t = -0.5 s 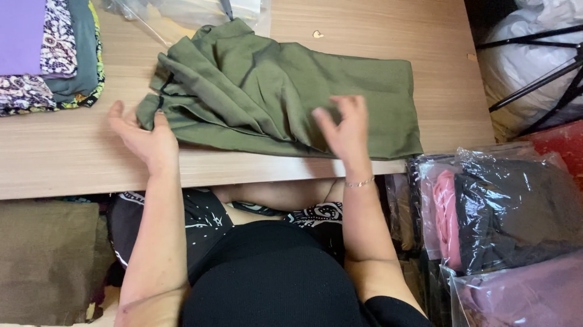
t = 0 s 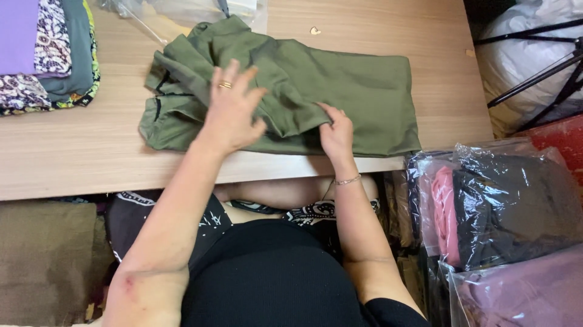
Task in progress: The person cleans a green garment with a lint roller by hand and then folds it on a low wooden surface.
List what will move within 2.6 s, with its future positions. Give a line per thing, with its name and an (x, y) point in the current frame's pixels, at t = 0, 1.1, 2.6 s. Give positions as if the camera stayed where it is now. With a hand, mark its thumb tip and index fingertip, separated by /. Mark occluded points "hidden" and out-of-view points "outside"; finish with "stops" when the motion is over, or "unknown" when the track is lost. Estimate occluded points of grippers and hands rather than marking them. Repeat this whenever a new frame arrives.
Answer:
olive green garment: (282, 94) (283, 95) (267, 100)
left hand: (260, 123)/(263, 95) (198, 121)/(192, 108) (151, 131)/(137, 111)
right hand: (323, 122)/(315, 106) (308, 137)/(309, 118) (364, 148)/(362, 124)

